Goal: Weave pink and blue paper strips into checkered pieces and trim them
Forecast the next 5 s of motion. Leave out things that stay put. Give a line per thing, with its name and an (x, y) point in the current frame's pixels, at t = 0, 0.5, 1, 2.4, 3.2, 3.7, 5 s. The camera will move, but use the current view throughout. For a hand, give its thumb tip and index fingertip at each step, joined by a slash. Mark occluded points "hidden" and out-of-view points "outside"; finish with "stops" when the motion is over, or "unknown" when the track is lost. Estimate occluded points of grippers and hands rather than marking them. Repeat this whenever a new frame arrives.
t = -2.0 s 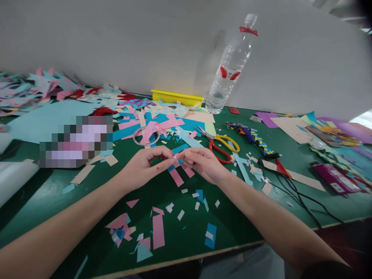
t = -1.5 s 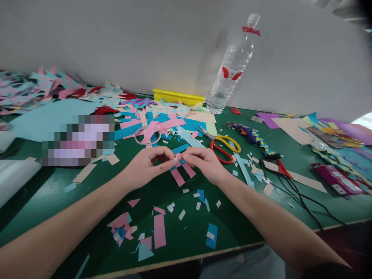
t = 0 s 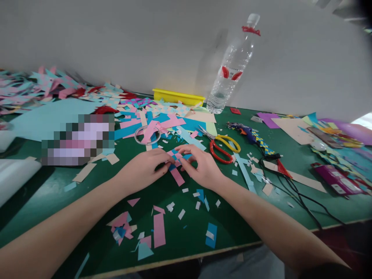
left hand: (169, 164)/(174, 165) (167, 164)/(174, 165) (166, 171)/(177, 165) (169, 168)/(173, 165) (169, 161)/(172, 162) (169, 159)/(172, 160) (165, 148)/(164, 138)
right hand: (182, 160)/(177, 153) (181, 158)/(178, 151) (183, 153)/(179, 151) (185, 152)/(185, 158) (181, 171)/(185, 175) (175, 187)/(184, 179) (206, 132)/(189, 143)

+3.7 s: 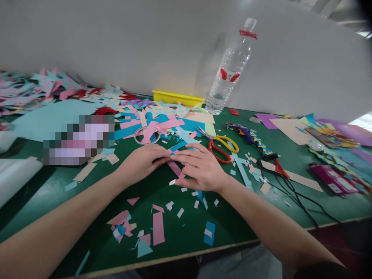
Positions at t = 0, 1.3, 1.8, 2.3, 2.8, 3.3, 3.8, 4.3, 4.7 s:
left hand: (169, 159)/(171, 159) (164, 148)/(163, 138) (166, 152)/(166, 142) (173, 167)/(181, 157) (173, 170)/(178, 151) (174, 169)/(179, 149) (175, 168)/(179, 154) (176, 168)/(177, 159) (176, 168)/(177, 162)
right hand: (174, 185)/(183, 178) (204, 132)/(188, 143) (196, 138)/(189, 142) (190, 145)/(187, 149) (190, 144)/(185, 150) (188, 146)/(183, 153) (188, 144)/(183, 151) (188, 144)/(183, 152) (191, 140)/(184, 150)

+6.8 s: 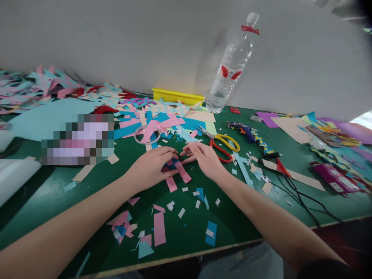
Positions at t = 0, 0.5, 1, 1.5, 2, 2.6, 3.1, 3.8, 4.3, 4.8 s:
left hand: (179, 171)/(178, 160) (179, 171)/(179, 161) (179, 171)/(178, 161) (179, 170)/(178, 161) (178, 171)/(177, 164) (179, 166)/(177, 164) (177, 161)/(176, 158) (173, 158)/(173, 157) (173, 159)/(172, 160) (173, 159)/(169, 163)
right hand: (189, 143)/(184, 150) (190, 141)/(185, 149) (188, 143)/(182, 149) (187, 145)/(181, 151) (187, 143)/(180, 156) (194, 137)/(184, 150) (195, 142)/(192, 139) (179, 165)/(177, 165) (181, 164)/(178, 165) (180, 170)/(179, 170)

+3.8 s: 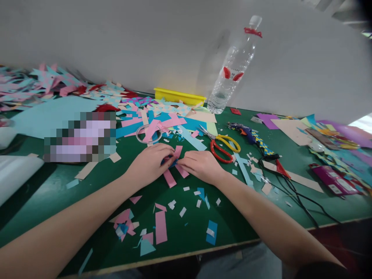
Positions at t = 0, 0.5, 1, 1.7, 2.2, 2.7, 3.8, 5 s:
left hand: (175, 158)/(175, 157) (175, 159)/(174, 159) (175, 158)/(171, 162) (172, 160)/(172, 161) (179, 169)/(177, 153) stops

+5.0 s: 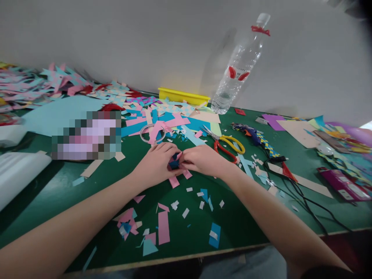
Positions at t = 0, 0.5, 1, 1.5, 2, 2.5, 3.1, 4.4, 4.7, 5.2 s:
left hand: (184, 170)/(181, 157) (177, 163)/(181, 154) (176, 163)/(180, 154) (176, 162)/(180, 154) (176, 162)/(180, 154) (178, 162)/(181, 154) (174, 160)/(181, 152) (182, 165)/(185, 153) stops
right hand: (183, 165)/(185, 167) (184, 164)/(188, 167) (182, 165)/(185, 168) (184, 166)/(185, 167) (185, 163)/(186, 164) (206, 140)/(201, 142) (209, 142)/(199, 146) (194, 159)/(189, 164) (195, 157)/(190, 163) (191, 157)/(187, 155)

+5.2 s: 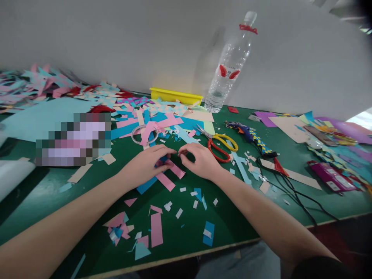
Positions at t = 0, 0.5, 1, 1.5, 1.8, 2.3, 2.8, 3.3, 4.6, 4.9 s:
pink and blue woven paper piece: (164, 164) (159, 165) (158, 160) (162, 165) (164, 161) (165, 165) (168, 166) (168, 168) (170, 172) (171, 169)
left hand: (173, 164)/(176, 155) (169, 154)/(171, 146) (166, 151)/(164, 137) (170, 155)/(168, 144) (167, 150)/(167, 145) (169, 152)/(169, 147) (171, 154)/(171, 151) (172, 156)/(172, 155) (172, 158)/(171, 160) (170, 152)/(173, 153)
right hand: (183, 156)/(179, 155) (173, 167)/(173, 161) (177, 158)/(175, 159) (173, 161)/(172, 163) (175, 160)/(173, 163) (174, 163)/(174, 161) (175, 165)/(174, 160) (174, 164)/(174, 162) (173, 164)/(174, 165) (175, 159)/(175, 163)

